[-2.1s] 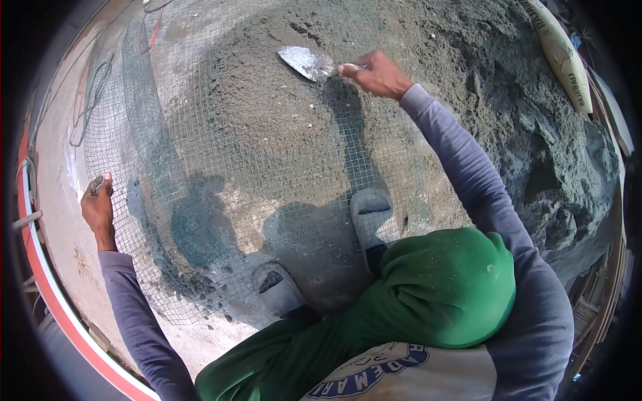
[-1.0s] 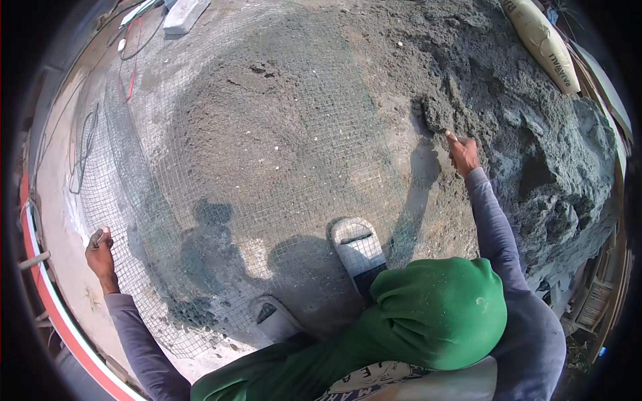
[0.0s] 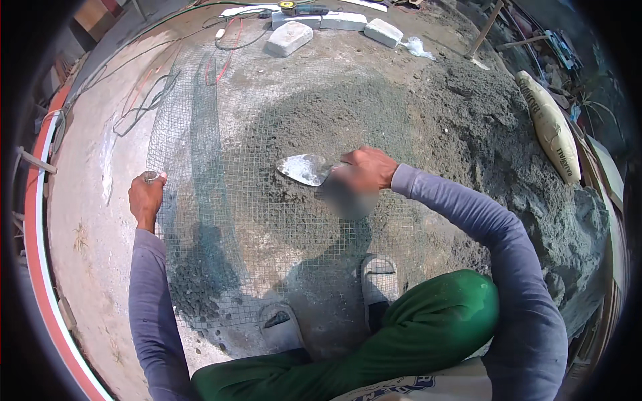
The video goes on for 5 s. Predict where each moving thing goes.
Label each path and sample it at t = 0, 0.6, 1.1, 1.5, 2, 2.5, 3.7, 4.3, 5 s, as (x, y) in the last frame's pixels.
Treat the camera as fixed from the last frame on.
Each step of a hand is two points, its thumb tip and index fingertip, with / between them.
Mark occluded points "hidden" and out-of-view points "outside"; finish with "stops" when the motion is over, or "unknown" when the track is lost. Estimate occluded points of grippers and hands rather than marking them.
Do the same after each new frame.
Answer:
metal trowel with pale handle: (315, 171) (312, 132) (349, 116) (325, 121) (346, 177) (358, 153) (453, 229) (447, 228) (447, 228)
green wire mesh sheet: (281, 190) (280, 168) (286, 173) (277, 191) (282, 199) (283, 196) (288, 202) (280, 190) (292, 188)
left hand: (163, 177)/(155, 180) (169, 177)/(158, 179) (169, 174)/(159, 178) (166, 176)/(156, 181) (163, 176)/(155, 179) (161, 177)/(153, 181) (156, 181)/(149, 182) (153, 171)/(148, 171) (153, 166)/(147, 166)
right hand: (338, 174)/(348, 172) (339, 132)/(354, 128) (358, 114)/(374, 128) (333, 113)/(352, 127) (370, 175)/(378, 163) (370, 156)/(379, 152) (446, 216)/(450, 225) (434, 171)/(431, 173) (430, 170)/(427, 175)

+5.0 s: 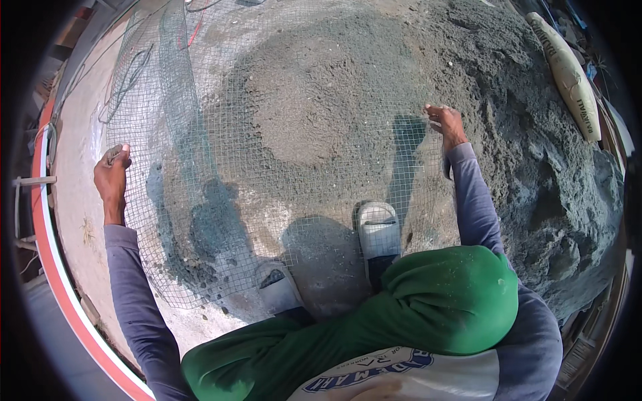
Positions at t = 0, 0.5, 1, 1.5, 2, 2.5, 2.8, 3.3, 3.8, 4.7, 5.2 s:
metal trowel with pale handle: (448, 168) (448, 168) (448, 168) (448, 168) (448, 168) (448, 168) (470, 152) (491, 135) (470, 62) (464, 59) (465, 83)
green wire mesh sheet: (266, 135) (272, 136) (259, 145) (177, 156) (174, 176) (294, 123) (289, 144) (292, 136) (286, 136) (289, 138) (282, 138)
left hand: (124, 146)/(121, 147) (111, 141)/(110, 141) (96, 160)/(96, 161) (65, 244)/(65, 242) (54, 242)/(53, 239) (141, 126)/(131, 129) (120, 137)/(119, 142) (121, 144)/(122, 144) (120, 143)/(118, 146) (123, 152)/(124, 157) (121, 145)/(121, 147)
right hand: (428, 104)/(426, 110) (440, 94)/(442, 103) (448, 71)/(449, 79) (408, 99)/(405, 99) (438, 44)/(428, 39) (426, 94)/(431, 106) (458, 147)/(473, 146) (471, 171)/(473, 174) (446, 62)/(441, 66) (453, 93)/(450, 95) (442, 110)/(438, 112)

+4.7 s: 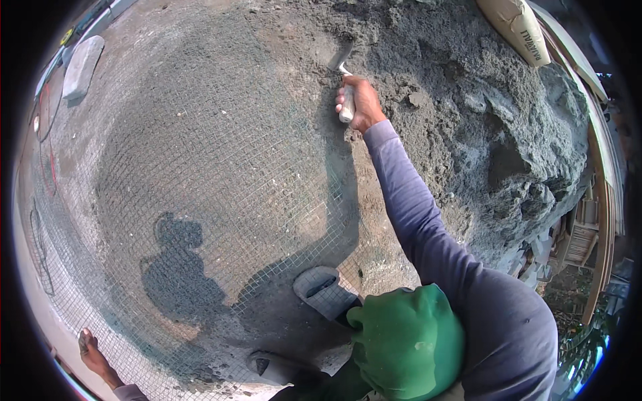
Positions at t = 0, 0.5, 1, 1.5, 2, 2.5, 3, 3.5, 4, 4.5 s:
metal trowel with pale handle: (345, 76) (357, 126) (387, 173) (422, 184) (159, 275) (438, 161) (435, 182) (224, 253) (438, 188) (427, 202)
green wire mesh sheet: (196, 206) (189, 209) (196, 211) (191, 223) (175, 242) (196, 212) (186, 225) (186, 224) (198, 210) (185, 227)
left hand: (84, 329)/(87, 330) (78, 324)/(79, 321) (80, 322)/(82, 321) (81, 323)/(83, 322) (80, 325)/(85, 328) (81, 317)/(82, 314) (83, 326)/(85, 324) (82, 322)/(84, 322) stops
right hand: (346, 77)/(344, 80) (339, 111)/(335, 113) (383, 160)/(389, 160) (400, 144)/(411, 145) (255, 154)/(269, 132) (418, 131)/(421, 136) (407, 107)/(417, 112) (288, 126)/(305, 115) (428, 172)/(432, 173) (413, 142)/(422, 140)

